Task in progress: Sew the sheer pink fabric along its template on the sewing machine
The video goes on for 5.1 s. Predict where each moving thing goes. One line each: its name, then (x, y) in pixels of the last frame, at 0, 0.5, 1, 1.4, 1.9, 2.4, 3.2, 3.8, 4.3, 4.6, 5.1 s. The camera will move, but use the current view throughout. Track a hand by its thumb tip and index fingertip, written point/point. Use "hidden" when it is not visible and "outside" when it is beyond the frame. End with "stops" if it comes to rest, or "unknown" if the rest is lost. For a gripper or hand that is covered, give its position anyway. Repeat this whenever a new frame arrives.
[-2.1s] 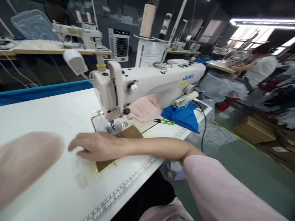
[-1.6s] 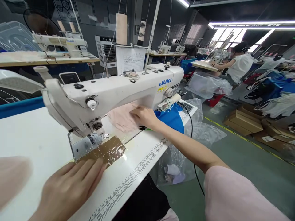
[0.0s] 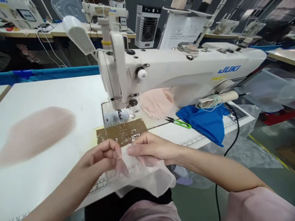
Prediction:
sheer pink fabric piece: (141, 173) (121, 162) (122, 152) (121, 150) (121, 150) (121, 153) (126, 144) (126, 141) stops
left hand: (120, 157)/(120, 156) (119, 141)/(114, 140) (118, 131)/(121, 134) (115, 133)/(117, 136) (116, 133)/(119, 135) (116, 136)/(116, 133) (117, 130)/(116, 123) (116, 130)/(124, 123) (121, 129)/(125, 119) stops
right hand: (124, 154)/(140, 160) (118, 142)/(120, 143) (120, 132)/(122, 133) (120, 131)/(119, 130) (122, 132)/(118, 131) (121, 133)/(125, 140) (123, 124)/(124, 128) (127, 122)/(125, 120) stops

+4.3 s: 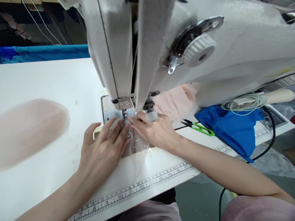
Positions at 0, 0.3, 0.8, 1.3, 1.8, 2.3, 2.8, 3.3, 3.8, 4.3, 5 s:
sheer pink fabric piece: (133, 152) (133, 152) (133, 151) (133, 148) (129, 142) (126, 126) (131, 143) (128, 138) (125, 127) (126, 132) (124, 125)
left hand: (125, 136)/(131, 122) (124, 136)/(131, 121) (124, 136)/(130, 122) (122, 137)/(127, 125) (115, 145)/(121, 154) (127, 129)/(117, 140) (125, 152)/(133, 143) (123, 150)/(132, 138) (120, 136)/(129, 124) (119, 143)/(130, 131) (119, 136)/(127, 124)
right hand: (133, 124)/(131, 120) (133, 123)/(132, 120) (133, 123)/(131, 118) (137, 125)/(133, 122) (143, 140)/(143, 143) (138, 123)/(131, 123) (140, 140)/(138, 145) (137, 137)/(135, 142) (134, 125)/(132, 128) (135, 131)/(133, 134) (134, 126)/(131, 127)

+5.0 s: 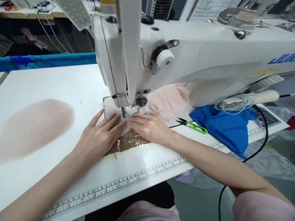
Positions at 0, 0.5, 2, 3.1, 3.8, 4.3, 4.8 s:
sheer pink fabric piece: (124, 122) (124, 120) (122, 122) (127, 130) (128, 131) (127, 131) (126, 129)
left hand: (119, 130)/(126, 121) (118, 131)/(126, 124) (121, 131)/(116, 119) (125, 133)/(127, 120) (126, 134)/(127, 120) (121, 139)/(128, 133) (120, 137)/(129, 124)
right hand: (132, 122)/(129, 124) (132, 121)/(129, 123) (135, 118)/(128, 119) (128, 127)/(130, 120) (128, 127)/(129, 119) (128, 141)/(130, 130) (133, 131)/(130, 134)

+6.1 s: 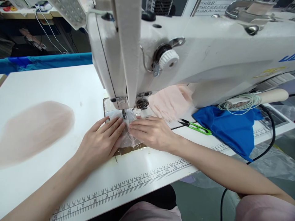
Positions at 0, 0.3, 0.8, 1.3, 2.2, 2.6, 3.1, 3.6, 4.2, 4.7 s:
sheer pink fabric piece: (126, 130) (126, 127) (125, 120) (124, 118) (122, 114) (120, 115) (111, 154) (109, 151) (115, 152) (115, 159)
left hand: (123, 137)/(128, 124) (120, 137)/(128, 127) (121, 136)/(127, 125) (124, 137)/(127, 125) (122, 129)/(123, 115) (121, 131)/(120, 118) (116, 135)/(115, 129) (107, 127)/(104, 137) (107, 138)/(116, 132) (125, 140)/(123, 138)
right hand: (134, 129)/(131, 132) (133, 130)/(129, 131) (133, 128)/(129, 128) (134, 126)/(129, 125) (138, 124)/(128, 121) (138, 124)/(127, 122) (134, 125)/(128, 125) (124, 152)/(126, 152) (129, 149)/(126, 140) (129, 142)/(127, 137)

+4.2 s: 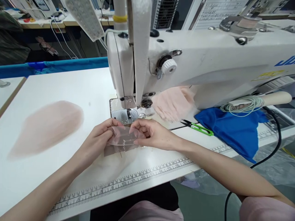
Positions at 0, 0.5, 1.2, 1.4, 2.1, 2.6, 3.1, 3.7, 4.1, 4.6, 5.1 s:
sheer pink fabric piece: (121, 146) (121, 153) (124, 151) (124, 150) (124, 151) (124, 151) (123, 151) (123, 151) (124, 152) (123, 154) (125, 143)
left hand: (114, 133)/(122, 129) (130, 136)/(128, 135) (129, 134)/(129, 132) (125, 133)/(128, 132) (126, 131)/(126, 133) (129, 133)/(130, 132) (125, 131)/(128, 130) (125, 131)/(128, 132) (126, 131)/(126, 134) (129, 134)/(127, 138) (127, 134)/(126, 131)
right hand: (134, 144)/(131, 135) (134, 138)/(132, 134) (131, 138)/(134, 133) (132, 136)/(133, 131) (133, 133)/(131, 130) (133, 132)/(131, 132) (133, 133)/(130, 132) (133, 133)/(129, 130) (132, 134)/(129, 129) (131, 135)/(131, 137) (133, 129)/(133, 133)

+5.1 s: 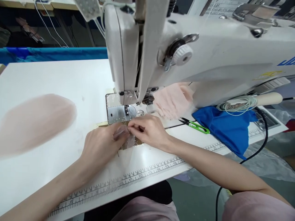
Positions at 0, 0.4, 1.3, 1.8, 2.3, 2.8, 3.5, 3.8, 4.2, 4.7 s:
sheer pink fabric piece: (122, 141) (127, 137) (127, 135) (127, 134) (126, 136) (126, 137) (126, 122) (128, 128) (130, 132) (129, 129)
left hand: (124, 132)/(123, 129) (121, 137)/(131, 127) (128, 129)/(136, 120) (128, 130)/(134, 119) (129, 129)/(134, 118) (129, 137)/(128, 129) (131, 124)/(128, 128) (129, 133)/(127, 136) (127, 140)/(135, 132) (125, 140)/(133, 130)
right hand: (131, 127)/(130, 131) (130, 122)/(131, 125) (134, 122)/(131, 117) (135, 122)/(131, 117) (135, 121)/(131, 117) (140, 124)/(131, 124) (140, 116)/(135, 117) (140, 123)/(136, 127) (141, 129)/(138, 134) (142, 127)/(137, 132)

